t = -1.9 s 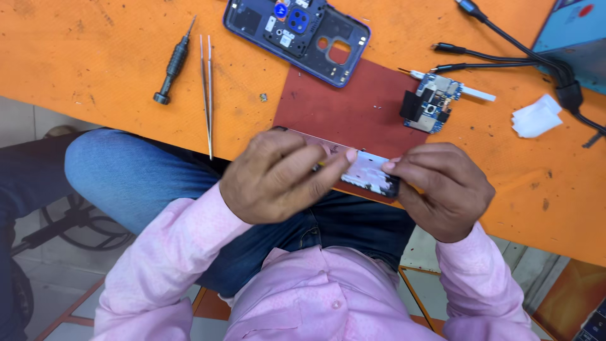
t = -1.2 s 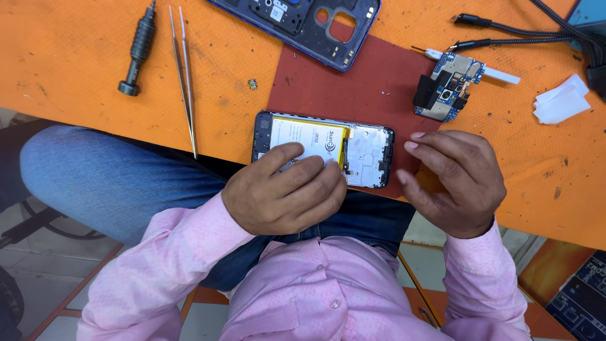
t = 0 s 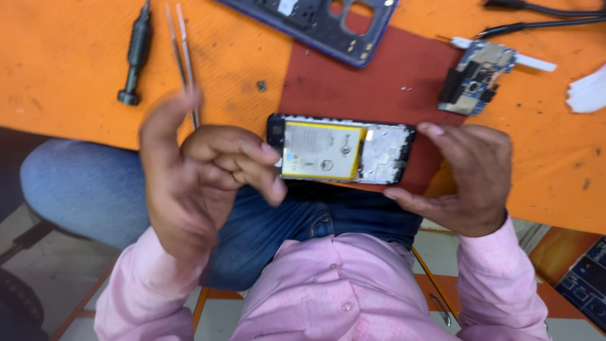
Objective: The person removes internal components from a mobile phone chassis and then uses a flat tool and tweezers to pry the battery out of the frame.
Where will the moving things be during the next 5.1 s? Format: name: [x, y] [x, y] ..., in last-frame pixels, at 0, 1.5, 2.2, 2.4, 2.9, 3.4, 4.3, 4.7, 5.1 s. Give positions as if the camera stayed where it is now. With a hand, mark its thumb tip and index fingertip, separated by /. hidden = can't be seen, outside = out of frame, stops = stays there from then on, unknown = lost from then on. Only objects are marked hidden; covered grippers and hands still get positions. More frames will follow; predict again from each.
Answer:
phone chassis with battery: [339, 152] [352, 178] [357, 183] [355, 182] [343, 170] [345, 173] [353, 178] [338, 155] [337, 155]
left hand: [205, 186]/[195, 101] [327, 245]/[296, 173] [319, 243]/[277, 211] [314, 239]/[271, 210] [304, 226]/[265, 165] [302, 222]/[260, 198] [305, 209]/[258, 211] [292, 183]/[272, 143] [280, 187]/[254, 142]
right hand: [389, 183]/[434, 131] [396, 178]/[445, 125] [396, 183]/[449, 123] [396, 184]/[448, 125] [394, 179]/[444, 122] [393, 182]/[443, 124] [395, 184]/[445, 124] [395, 182]/[440, 121] [390, 185]/[435, 125]

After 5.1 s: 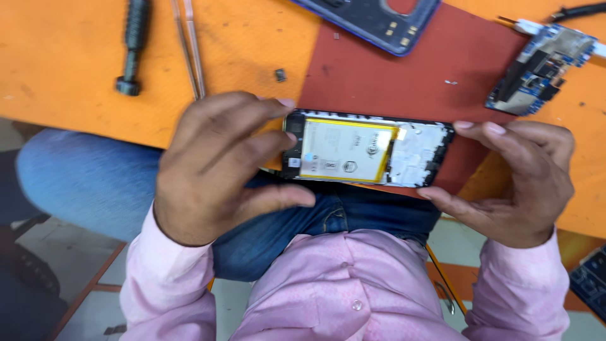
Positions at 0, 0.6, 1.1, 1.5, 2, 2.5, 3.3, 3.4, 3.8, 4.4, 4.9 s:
metal tweezers: [191, 47] [184, 49] [385, 171] [375, 161] [372, 164] [372, 168] [372, 169] [372, 168] [371, 167] [374, 166] [374, 158]
left hand: [301, 187]/[274, 136] [201, 118]/[201, 77] [411, 194]/[434, 164] [426, 178]/[444, 138] [423, 173]/[439, 134] [424, 168]/[436, 135] [422, 169]/[435, 137] [422, 169]/[436, 137] [423, 166]/[438, 133] [425, 170]/[441, 135] [427, 167]/[446, 139]

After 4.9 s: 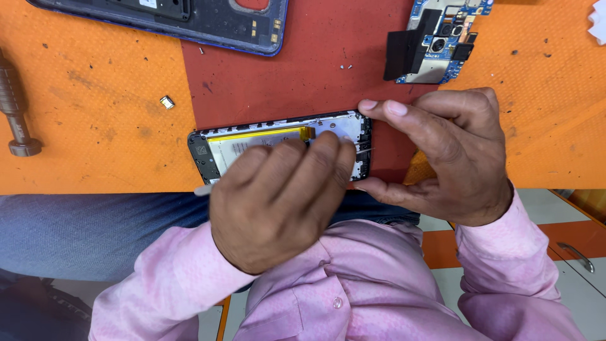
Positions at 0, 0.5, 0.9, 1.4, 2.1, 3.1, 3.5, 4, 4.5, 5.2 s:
phone chassis with battery: [280, 142] [297, 171] [274, 212] [135, 253] outside [234, 214] [247, 210] [241, 204] [255, 160] [246, 151]
metal tweezers: [284, 170] [297, 180] [250, 189] [75, 217] outside [150, 212] [192, 195] [191, 202] [214, 175] [258, 217]
left hand: [334, 169]/[342, 137] [321, 199]/[343, 164] [276, 186]/[265, 171] [99, 219]/[77, 210] outside [243, 231]/[166, 139] [255, 230]/[217, 130] [254, 216]/[212, 128] [253, 201]/[236, 109] [292, 218]/[286, 153]
right hand: [357, 180]/[386, 106] [355, 210]/[419, 155] [320, 262]/[467, 212] unknown

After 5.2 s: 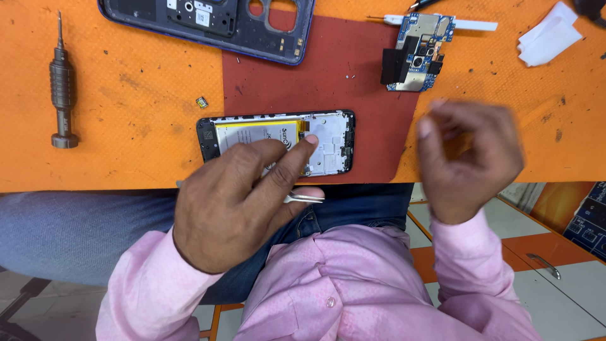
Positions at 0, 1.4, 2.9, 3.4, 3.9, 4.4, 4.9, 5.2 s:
phone chassis with battery: [276, 142] [302, 160] [286, 150] [275, 152] [276, 160] [278, 162] [301, 163] [292, 155]
metal tweezers: [284, 197] [257, 186] [225, 188] [205, 189] [205, 189] [213, 198] [257, 184] [264, 174]
blue phone motherboard: [419, 53] [419, 53] [405, 107] [376, 140] [369, 150] [390, 150] [413, 97] [413, 95]
left hand: [310, 203]/[311, 140] [302, 197]/[287, 123] [296, 197]/[257, 121] [288, 201]/[240, 121] [285, 201]/[241, 126] [287, 204]/[244, 128] [293, 204]/[286, 134] [293, 198]/[290, 128]
right hand: [425, 118]/[441, 111] [402, 167]/[426, 133] [406, 163]/[444, 124] [380, 208]/[375, 187] [370, 217]/[352, 196] [384, 200]/[423, 142] [403, 143]/[457, 57] [416, 133]/[456, 57]

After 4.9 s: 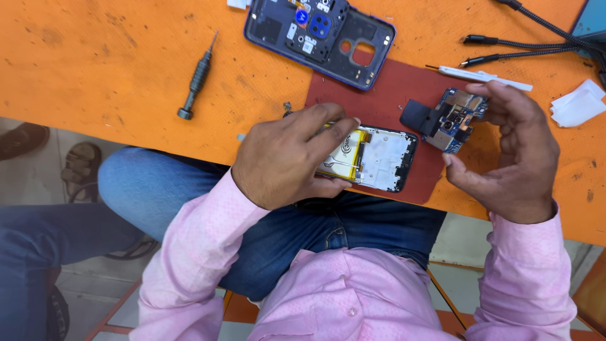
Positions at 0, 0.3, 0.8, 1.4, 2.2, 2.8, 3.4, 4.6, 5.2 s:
phone chassis with battery: [352, 154] [343, 151] [340, 147] stops
metal tweezers: [317, 158] [321, 156] [308, 150] [314, 196] [342, 145] [350, 144] [354, 145] [363, 144] [256, 97]
blue phone motherboard: [454, 119] [454, 120] [443, 110] stops
left hand: [340, 184]/[351, 120] [339, 183]/[351, 122] [344, 183]/[354, 118] [365, 189]/[365, 162] [368, 153]/[375, 127] [371, 158]/[385, 132] [366, 163]/[385, 134] [364, 158]/[386, 131] [250, 101]/[252, 94]
right hand: [441, 153]/[494, 83] [453, 150]/[494, 85] [451, 146]/[494, 79] [371, 228]/[381, 210] [399, 183]/[413, 152] [396, 185]/[411, 150] [398, 181]/[410, 149] [451, 177]/[460, 154] [409, 173]/[439, 143]

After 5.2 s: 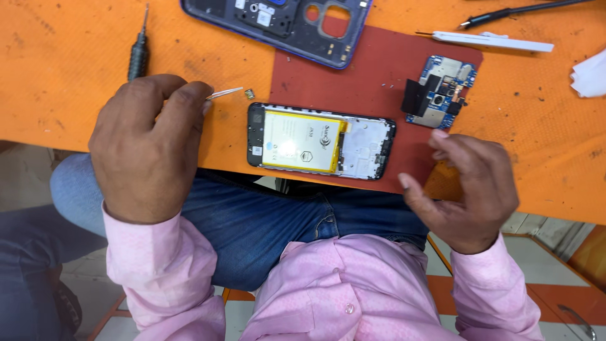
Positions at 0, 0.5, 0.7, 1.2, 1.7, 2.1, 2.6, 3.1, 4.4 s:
metal tweezers: [204, 98] [176, 101] [178, 100] [183, 98] stops
blue phone motherboard: [441, 93] [441, 93] [441, 93] [441, 93] [439, 124] [411, 156] [394, 156] [368, 143] [362, 141]
left hand: [199, 102]/[198, 95] [189, 105]/[170, 84] [252, 128]/[237, 90] [371, 170]/[411, 98] [411, 162]/[483, 87] [389, 193]/[432, 104] [373, 189]/[401, 106] [353, 179]/[389, 112] [354, 181]/[381, 131]
right hand: [405, 168]/[439, 134] [435, 156]/[465, 129] [434, 146]/[490, 106] [434, 139]/[527, 50] [437, 148]/[564, 78] [397, 187]/[580, 89] [376, 192]/[547, 87] [396, 190]/[508, 106] [405, 158]/[405, 140]

